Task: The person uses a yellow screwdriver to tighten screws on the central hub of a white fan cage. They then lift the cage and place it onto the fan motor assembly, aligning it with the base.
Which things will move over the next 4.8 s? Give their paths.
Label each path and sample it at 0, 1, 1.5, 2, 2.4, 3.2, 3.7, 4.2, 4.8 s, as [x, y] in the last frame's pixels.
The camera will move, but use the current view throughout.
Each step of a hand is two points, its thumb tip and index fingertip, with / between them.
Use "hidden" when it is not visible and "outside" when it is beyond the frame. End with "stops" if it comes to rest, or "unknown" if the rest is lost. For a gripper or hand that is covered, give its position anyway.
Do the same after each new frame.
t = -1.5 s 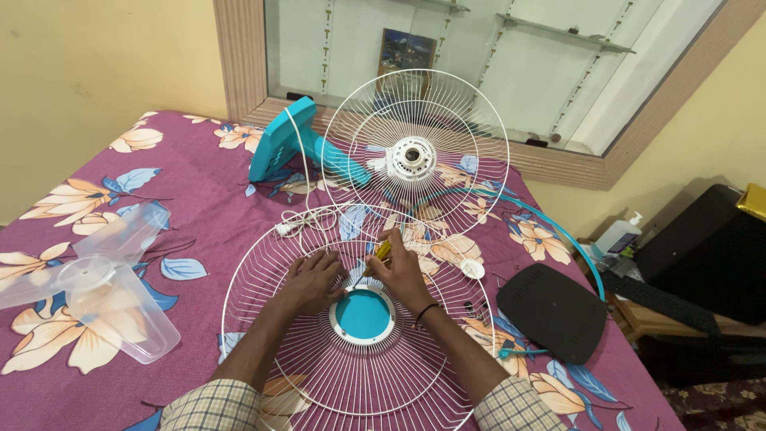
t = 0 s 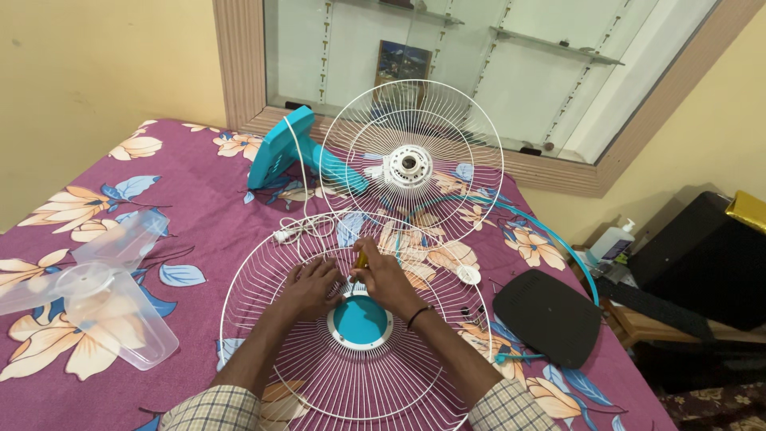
yellow screwdriver: [360, 262] [369, 261] [405, 258] [416, 265] [422, 261] [423, 263] [412, 271] [409, 275] [406, 277]
left hand: [343, 299]/[342, 275] [343, 298]/[342, 277] [346, 304]/[344, 274] [343, 297]/[340, 268] [345, 294]/[342, 267] [369, 300]/[365, 276] [354, 285]/[359, 277] [353, 283]/[356, 279] [353, 290]/[356, 281]
right hand: [353, 268]/[354, 248] [357, 265]/[373, 251] [391, 259]/[409, 235] [405, 271]/[419, 252] [411, 263]/[424, 246] [411, 266]/[426, 244] [401, 277]/[413, 250] [401, 283]/[408, 248] [398, 285]/[403, 251]

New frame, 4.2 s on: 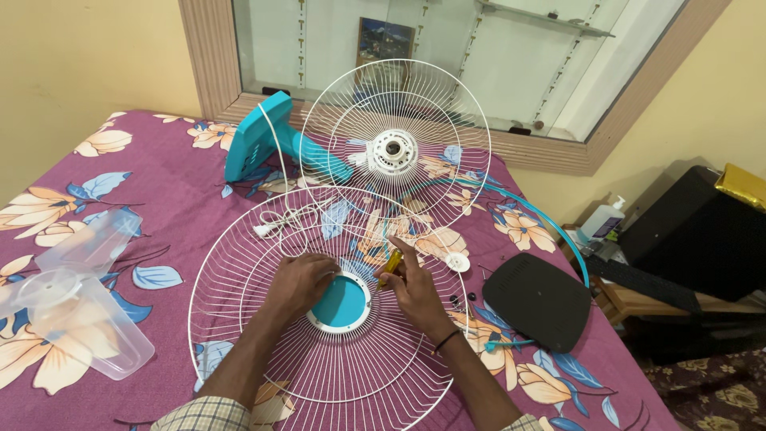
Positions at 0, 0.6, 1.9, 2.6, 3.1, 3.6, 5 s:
left hand: [333, 276]/[337, 271] [334, 282]/[337, 273] [327, 284]/[337, 277] [326, 285]/[336, 274] [326, 285]/[336, 273] [325, 285]/[335, 273] [361, 319]/[359, 284]
right hand: [382, 274]/[388, 237] [380, 276]/[384, 241] [366, 283]/[372, 257] [377, 266]/[380, 260] [375, 273]/[372, 252] [366, 286]/[383, 282] [379, 269]/[390, 266]

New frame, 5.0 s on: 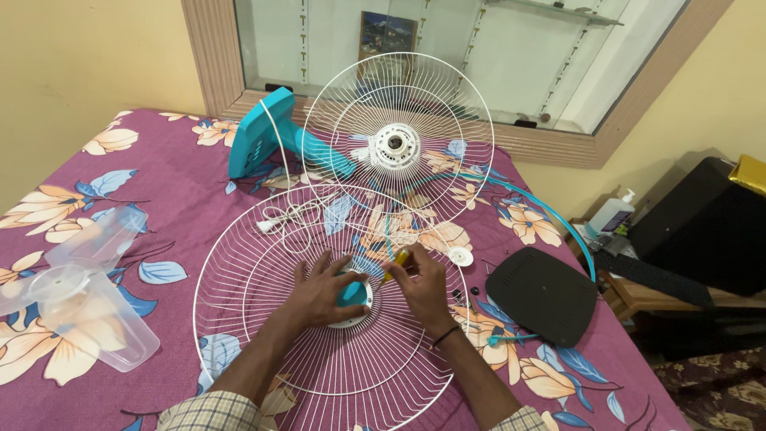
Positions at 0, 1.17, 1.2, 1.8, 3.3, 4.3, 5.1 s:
right hand: [385, 264]/[396, 262] [380, 268]/[384, 254] [381, 268]/[383, 254] [380, 269]/[380, 252] [377, 271]/[376, 243] [372, 272]/[392, 269] [387, 261]/[396, 232]

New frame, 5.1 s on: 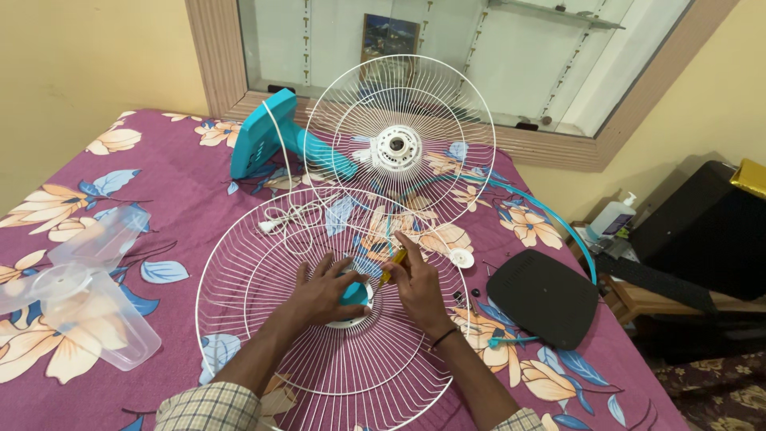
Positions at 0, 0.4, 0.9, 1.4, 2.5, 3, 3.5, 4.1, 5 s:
yellow screwdriver: [394, 262] [391, 265] [387, 266] [379, 269] [374, 262] [384, 264] stops
right hand: [388, 261]/[396, 232] [387, 262]/[390, 235] [375, 268]/[388, 260] [371, 280]/[372, 239] [363, 264]/[372, 250] [367, 263]/[386, 261] [377, 270]/[360, 247] [371, 266]/[364, 252] [369, 269]/[374, 256]

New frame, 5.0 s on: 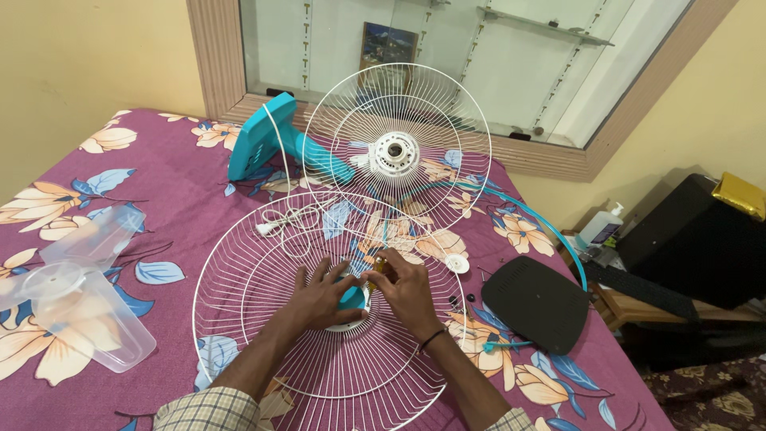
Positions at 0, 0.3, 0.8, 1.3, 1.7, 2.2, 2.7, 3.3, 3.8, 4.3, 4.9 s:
yellow screwdriver: [377, 269] [380, 269] [385, 275] [397, 267] [390, 271] [381, 272] [377, 269] [382, 267] [379, 267] stops
right hand: [366, 272]/[372, 259] [363, 268]/[378, 268] [368, 271]/[384, 275] [395, 261]/[396, 248] [389, 266]/[385, 249] [378, 270]/[372, 264] [366, 271]/[371, 268] [368, 268]/[376, 254] [374, 273]/[369, 252] [364, 276]/[365, 258] [364, 280]/[375, 255]

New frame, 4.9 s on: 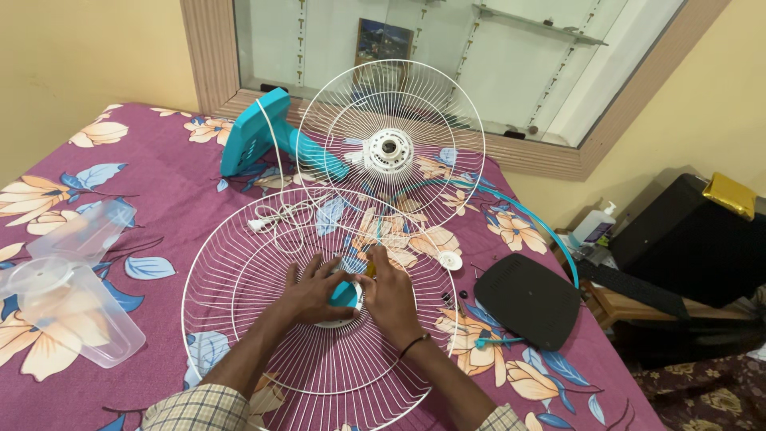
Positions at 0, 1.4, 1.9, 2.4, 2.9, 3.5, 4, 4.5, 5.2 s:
yellow screwdriver: [370, 268] [389, 265] [385, 266] [364, 266] [364, 266] [380, 264] [405, 253] [410, 243] [407, 249]
left hand: [355, 318]/[352, 278] [352, 315]/[346, 275] [352, 315]/[346, 276] [353, 314]/[344, 273] [351, 314]/[344, 272] [351, 314]/[344, 274] [322, 291]/[341, 268] [306, 271]/[327, 248] [334, 270]/[347, 248]
right hand: [356, 276]/[368, 251] [375, 271]/[388, 240] [372, 274]/[382, 247] [355, 274]/[358, 254] [351, 273]/[361, 257] [360, 269]/[375, 267] [391, 256]/[403, 256] [395, 249]/[407, 246] [395, 258]/[403, 249]

